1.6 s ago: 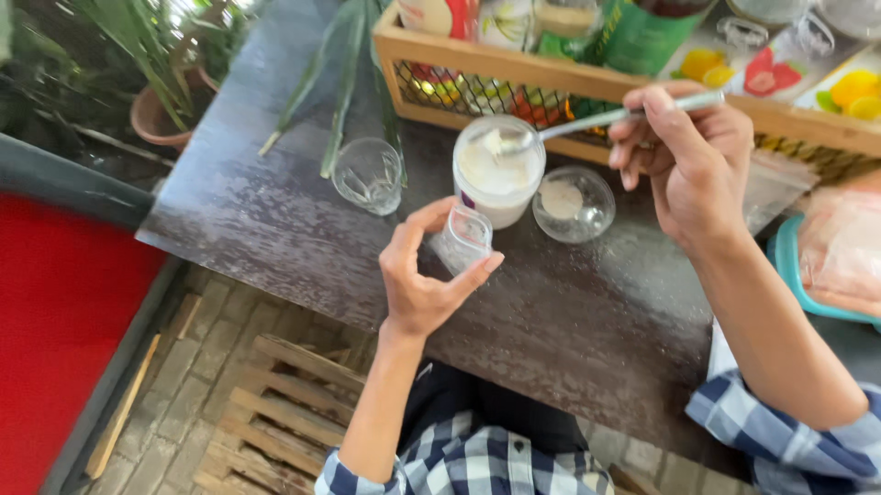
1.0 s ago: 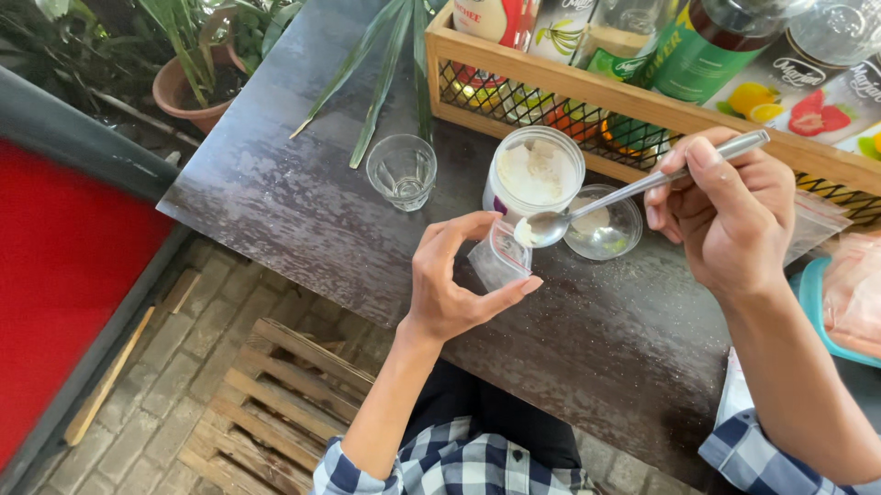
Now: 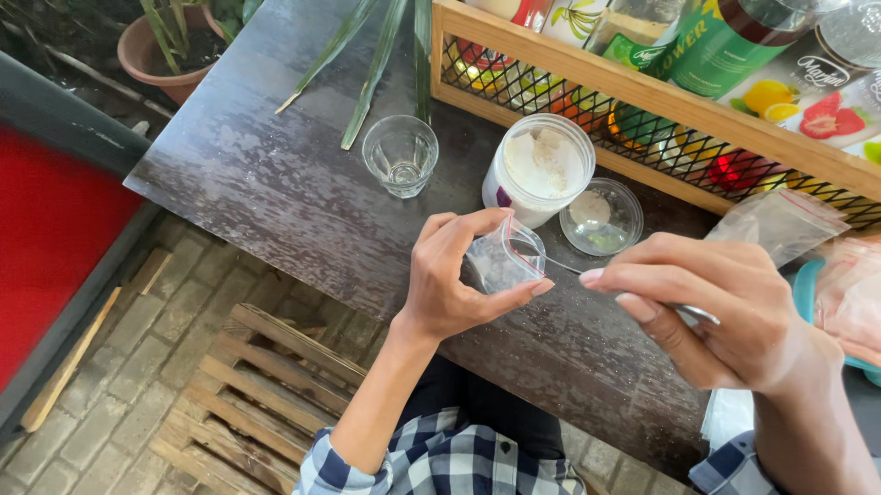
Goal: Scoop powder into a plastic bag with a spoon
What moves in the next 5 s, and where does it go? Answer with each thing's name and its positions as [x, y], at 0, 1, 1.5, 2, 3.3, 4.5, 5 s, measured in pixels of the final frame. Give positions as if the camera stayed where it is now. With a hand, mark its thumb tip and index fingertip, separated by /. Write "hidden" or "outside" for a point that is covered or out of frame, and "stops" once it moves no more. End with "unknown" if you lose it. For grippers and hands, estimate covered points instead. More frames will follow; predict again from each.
long metal spoon: [603, 281] [652, 168] [668, 146] [691, 162] [591, 281] [658, 173] [650, 173]
small clear zip bag: [505, 257] [510, 249] [512, 251] [513, 256] [508, 258] [510, 256] [521, 265]
left hand: [550, 283]/[506, 221] [545, 275]/[506, 211] [545, 279]/[509, 214] [544, 283]/[515, 222] [546, 285]/[514, 221] [539, 279]/[511, 219] [552, 286]/[526, 230]
right hand: [634, 297]/[600, 282] [687, 152]/[653, 157] [725, 119]/[681, 135] [774, 122]/[720, 143] [613, 291]/[592, 284] [695, 155]/[660, 161] [692, 148]/[655, 161]

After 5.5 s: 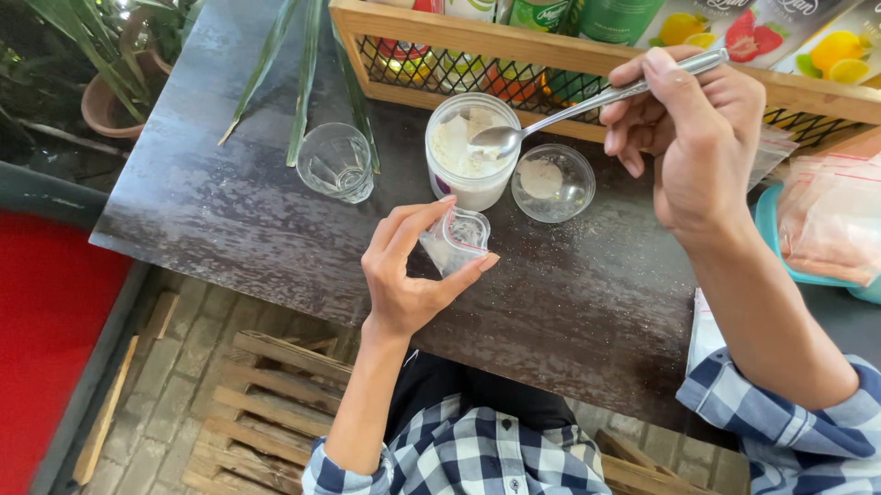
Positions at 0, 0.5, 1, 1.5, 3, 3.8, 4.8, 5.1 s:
long metal spoon: [592, 102] [586, 135] [557, 180] [522, 230] [562, 134] [562, 117] [564, 161] [533, 212]
right hand: [649, 58]/[615, 83] [648, 82]/[615, 113] [605, 141]/[577, 163] [552, 227]/[536, 230] [600, 113]/[573, 122] [610, 80]/[576, 103] [615, 116]/[588, 144] [565, 196]/[543, 201]

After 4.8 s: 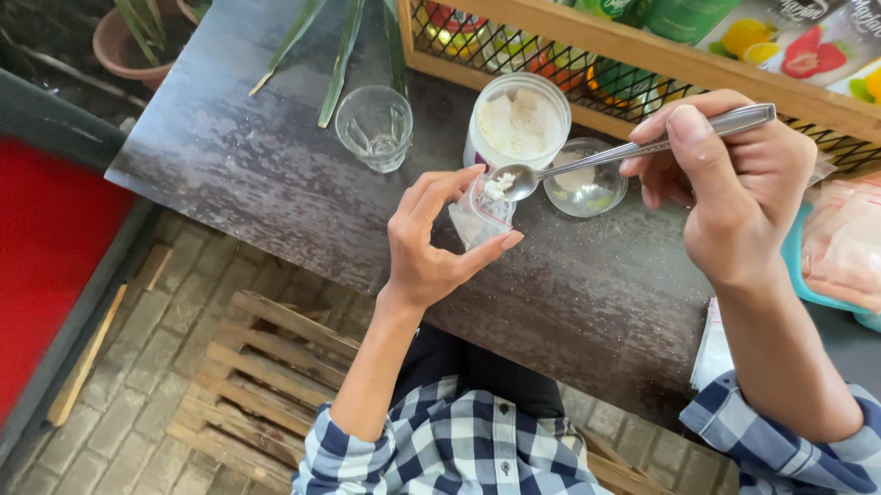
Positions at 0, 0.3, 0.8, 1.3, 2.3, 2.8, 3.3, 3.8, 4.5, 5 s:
long metal spoon: [619, 151] [586, 197] [573, 228] [651, 102] [624, 102] [655, 98] [622, 144] [586, 208] [667, 141] [611, 119]
small clear zip bag: [482, 213] [480, 213] [480, 212] [482, 209] [486, 210] [483, 209] [482, 217] [479, 220] [475, 218] [500, 222]
left hand: [518, 235]/[479, 176] [518, 233]/[478, 174] [518, 233]/[478, 174] [519, 231]/[480, 171] [520, 233]/[483, 174] [517, 231]/[480, 174] [513, 239]/[475, 179] [514, 237]/[477, 178] [514, 238]/[474, 181] [532, 240]/[503, 192]
right hand: [684, 110]/[646, 137] [625, 183]/[595, 188] [604, 244]/[586, 238] [717, 67]/[674, 87] [679, 68]/[644, 90] [728, 58]/[691, 81] [687, 100]/[647, 125] [632, 191]/[596, 197] [768, 134]/[718, 132] [644, 103]/[616, 113]

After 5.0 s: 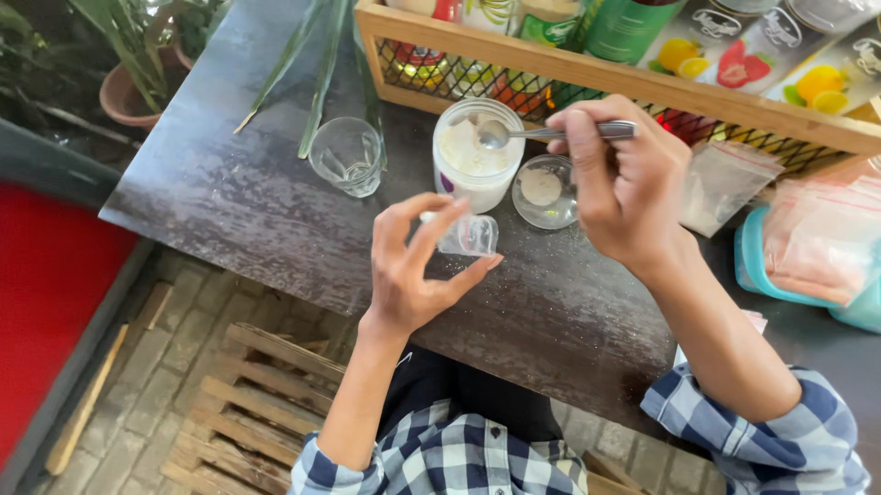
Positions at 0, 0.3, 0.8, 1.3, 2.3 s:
long metal spoon: [551, 133] [553, 129] [557, 123] [587, 104] [513, 217]
small clear zip bag: [464, 235] [475, 241] [466, 236] [454, 226] [432, 235]
left hand: [497, 251]/[463, 206] [503, 259]/[475, 218] [498, 253]/[463, 208] [486, 245]/[443, 197] [470, 247]/[426, 196]
right hand: [576, 117]/[556, 128] [577, 111]/[558, 125] [587, 95]/[560, 116] [650, 64]/[622, 86] [544, 206]/[526, 209]

